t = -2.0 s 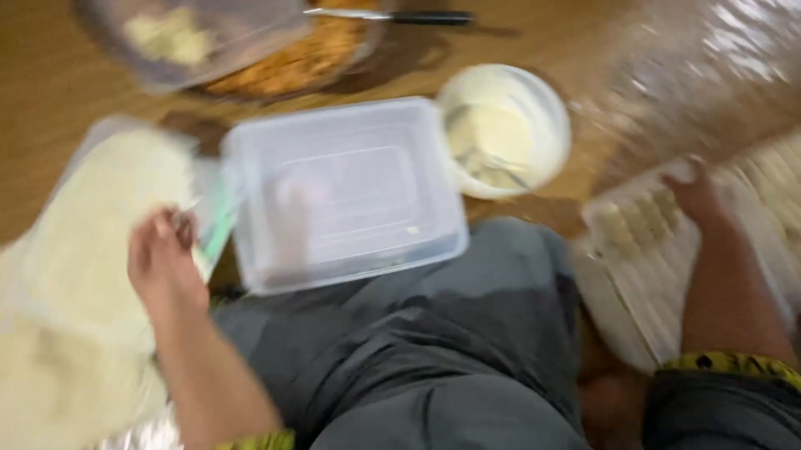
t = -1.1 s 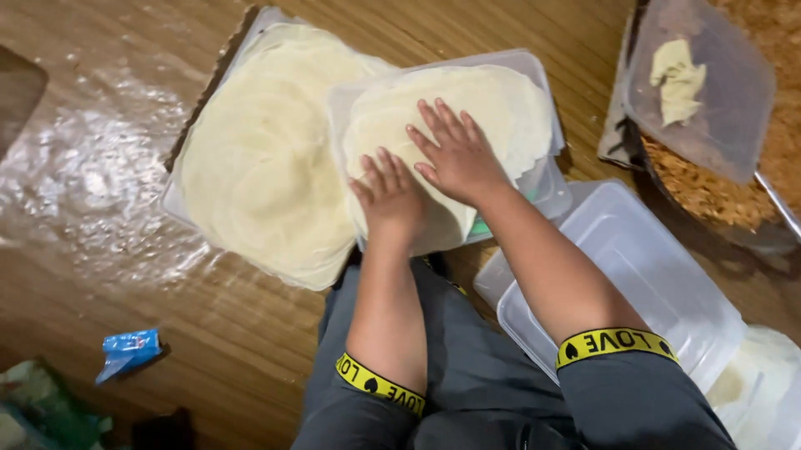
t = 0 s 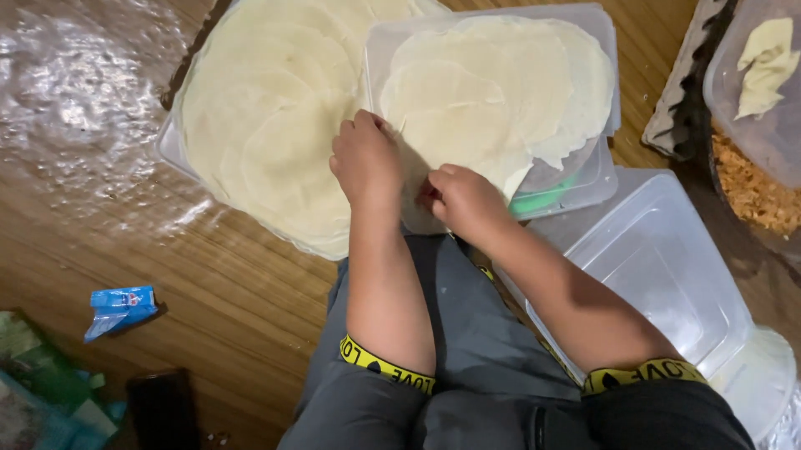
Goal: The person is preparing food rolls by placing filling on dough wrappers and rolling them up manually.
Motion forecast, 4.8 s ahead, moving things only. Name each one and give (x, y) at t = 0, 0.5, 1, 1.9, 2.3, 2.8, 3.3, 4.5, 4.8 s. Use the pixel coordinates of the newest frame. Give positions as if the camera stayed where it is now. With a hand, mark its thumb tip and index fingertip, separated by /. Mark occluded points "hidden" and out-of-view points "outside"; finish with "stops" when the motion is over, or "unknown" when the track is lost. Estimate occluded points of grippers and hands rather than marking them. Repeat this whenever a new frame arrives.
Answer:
thin round dough wrapper: (453, 169) (461, 166) (459, 160) (502, 150) (583, 142) outside outside (689, 368) (671, 366)
left hand: (380, 128)/(378, 135) (389, 128)/(388, 131) (408, 179)/(421, 172) (485, 179)/(451, 153) (576, 183)/(577, 163) outside/(794, 378) outside (699, 339)/(699, 335) (706, 349)/(682, 331)
right hand: (436, 208)/(440, 200) (442, 217)/(441, 209) (444, 193)/(438, 180) (550, 134)/(550, 135) (627, 163)/(651, 128) outside outside (715, 358)/(722, 350) (687, 361)/(696, 356)

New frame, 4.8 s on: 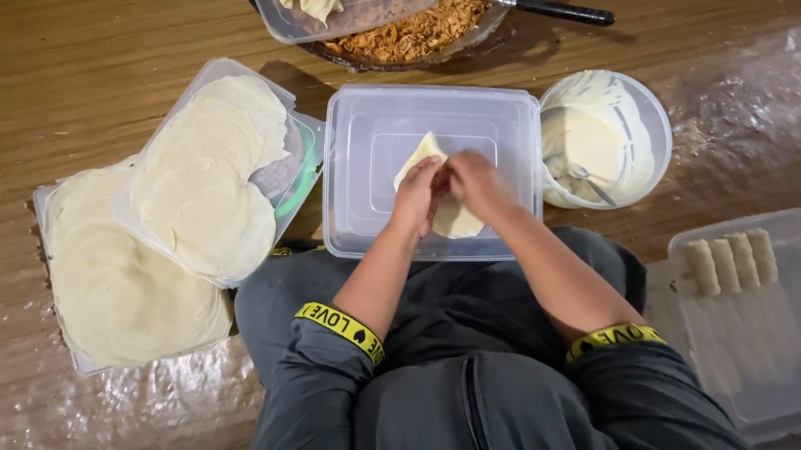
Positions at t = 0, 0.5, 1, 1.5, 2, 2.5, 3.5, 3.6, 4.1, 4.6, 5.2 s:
thin round dough wrapper: (443, 194) (446, 245) (455, 264) (469, 265) (448, 146) (449, 174) stops
portion of orange shredded filling: hidden hidden hidden hidden hidden hidden hidden outside (466, 29) (452, 40) (448, 175)
left hand: (438, 163)/(436, 164) (462, 226)/(463, 233) (460, 263)/(463, 269) (450, 260)/(451, 258) (433, 190)/(432, 190) (426, 167)/(425, 145) (371, 118)/(377, 112) (370, 116)/(376, 111) (374, 122)/(375, 116) (375, 124)/(374, 118) (424, 178)/(422, 167)
right hand: (448, 180)/(448, 171) (477, 270)/(477, 241) (494, 273)/(496, 275) (501, 245)/(506, 255) (478, 189)/(486, 190) (500, 122)/(499, 116) outside outside (451, 39)/(457, 25) (439, 41)/(440, 29) (454, 169)/(446, 157)

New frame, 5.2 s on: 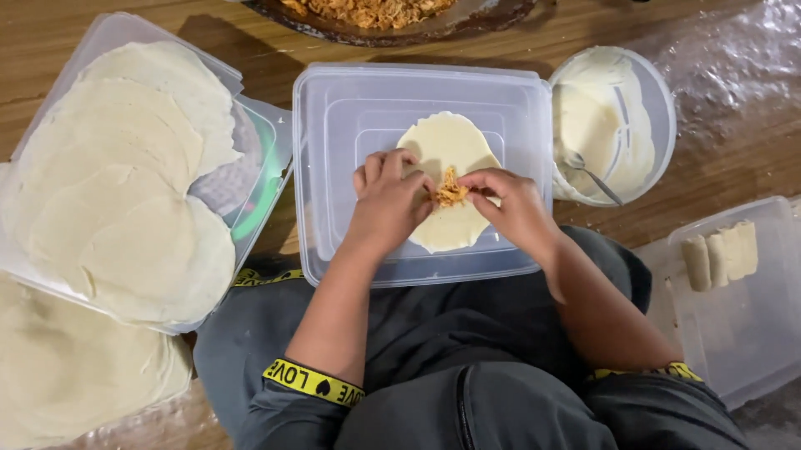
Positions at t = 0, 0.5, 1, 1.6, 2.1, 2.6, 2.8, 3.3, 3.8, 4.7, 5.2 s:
metal spoon: (592, 176) (592, 176) (592, 176) (590, 170) (588, 165) (576, 180) (583, 174) (595, 168) (566, 167) (580, 170) (580, 170)
left hand: (431, 206)/(428, 192) (443, 196)/(463, 187) (455, 199)/(454, 193) (452, 198)/(464, 194) (412, 160)/(417, 151) (405, 154)/(411, 146) (400, 156)/(405, 149) (392, 176)/(392, 166) (422, 257)/(418, 243) (430, 201)/(427, 198) (393, 232)/(388, 227)
right hand: (470, 196)/(460, 182) (524, 168)/(523, 159) (489, 205)/(496, 205) (589, 16)/(569, 16) (591, 171)/(598, 172) (580, 185)/(578, 183) (600, 189)/(594, 181) (607, 194)/(603, 185) (590, 193)/(585, 187) (446, 222)/(444, 202) (435, 224)/(428, 211)

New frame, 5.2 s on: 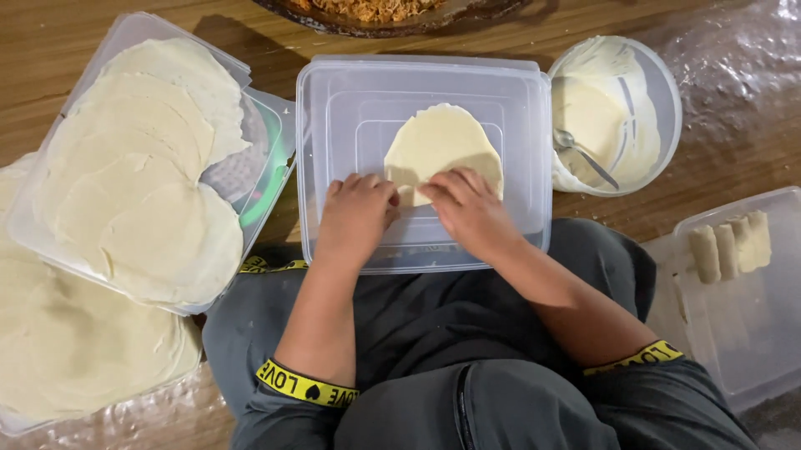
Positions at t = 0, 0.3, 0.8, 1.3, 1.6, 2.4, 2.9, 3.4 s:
thin round dough wrapper: (442, 156) (445, 158) (450, 152) (445, 150) (446, 143) (449, 133) (461, 111) (528, 225)
left hand: (395, 212)/(389, 207) (410, 199)/(409, 193) (444, 209)/(445, 181) (436, 204)/(438, 185) (437, 177)/(430, 167) (431, 152)/(435, 134) (443, 125)/(444, 92) (509, 214)/(569, 197)
right hand: (434, 203)/(428, 189) (490, 205)/(485, 179) (472, 191)/(469, 188) (455, 196)/(453, 179) (461, 174)/(457, 161) (471, 153)/(460, 132) (474, 126)/(472, 98) (546, 317)/(563, 201)

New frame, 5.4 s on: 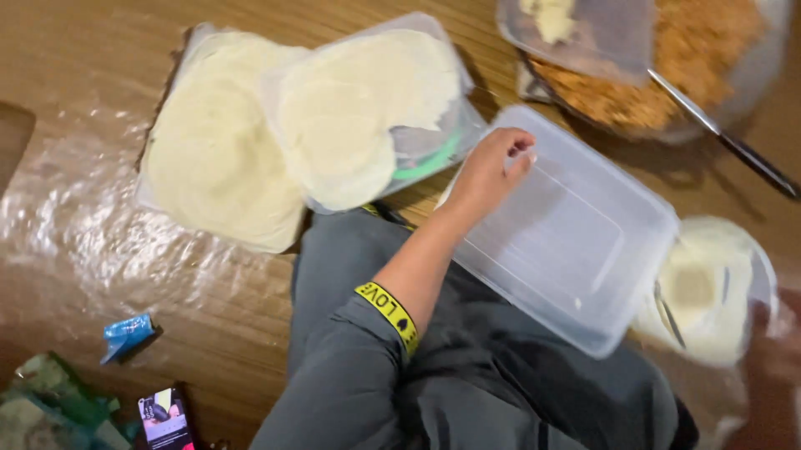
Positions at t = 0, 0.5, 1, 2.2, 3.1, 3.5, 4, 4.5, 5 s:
thin round dough wrapper: (350, 169) (350, 169) (337, 165) (524, 253) (566, 231) stops
portion of orange shredded filling: hidden hidden hidden hidden hidden hidden (729, 71) (702, 84) (584, 208)
left hand: (525, 157)/(524, 142) (260, 143)/(263, 138) (279, 153)/(277, 150) (541, 207)/(539, 202) (577, 236)/(576, 219) (556, 161)/(565, 149) (559, 157)/(565, 148) (557, 162)/(565, 152) (565, 196)/(569, 181)

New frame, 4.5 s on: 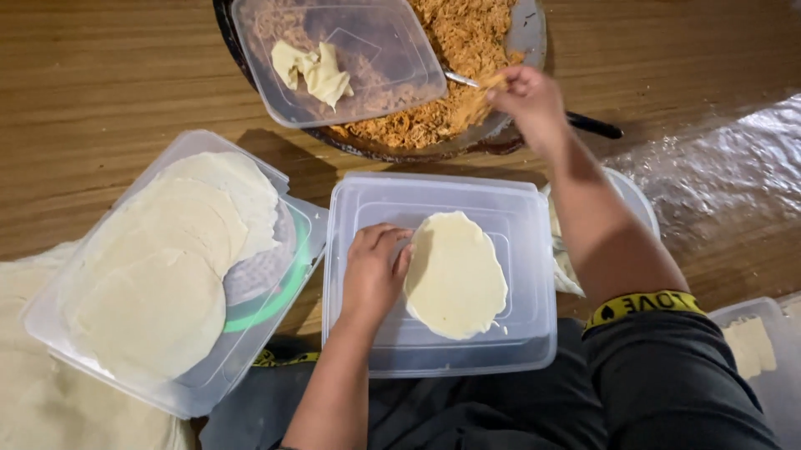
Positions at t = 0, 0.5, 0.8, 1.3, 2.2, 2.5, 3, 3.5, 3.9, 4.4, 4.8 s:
metal spoon: (582, 261) (582, 261) (582, 261) (582, 261) (582, 261) (582, 261) (579, 256) (576, 252) (577, 267) (595, 282) (517, 298)
portion of orange shredded filling: (492, 86) (463, 251) (458, 283) (466, 289) (474, 292) (470, 295) (459, 288) stops
left hand: (407, 248)/(409, 232) (436, 268)/(432, 249) (456, 295)/(447, 282) (460, 292)/(453, 280) (468, 294)/(466, 286) (472, 301)/(474, 288) (453, 288)/(442, 287) (447, 265)/(442, 261) (451, 260)/(446, 260) (438, 277)/(433, 271) (437, 295)/(432, 286)
right hand: (494, 93)/(499, 74) (467, 259)/(463, 235) (465, 292)/(464, 274) (478, 288)/(477, 275) (507, 301)/(509, 284) (486, 306)/(485, 295) (511, 138)/(520, 137) (598, 262)/(597, 264) (598, 272)/(598, 279) (613, 299)/(611, 291) (546, 320)/(538, 307)

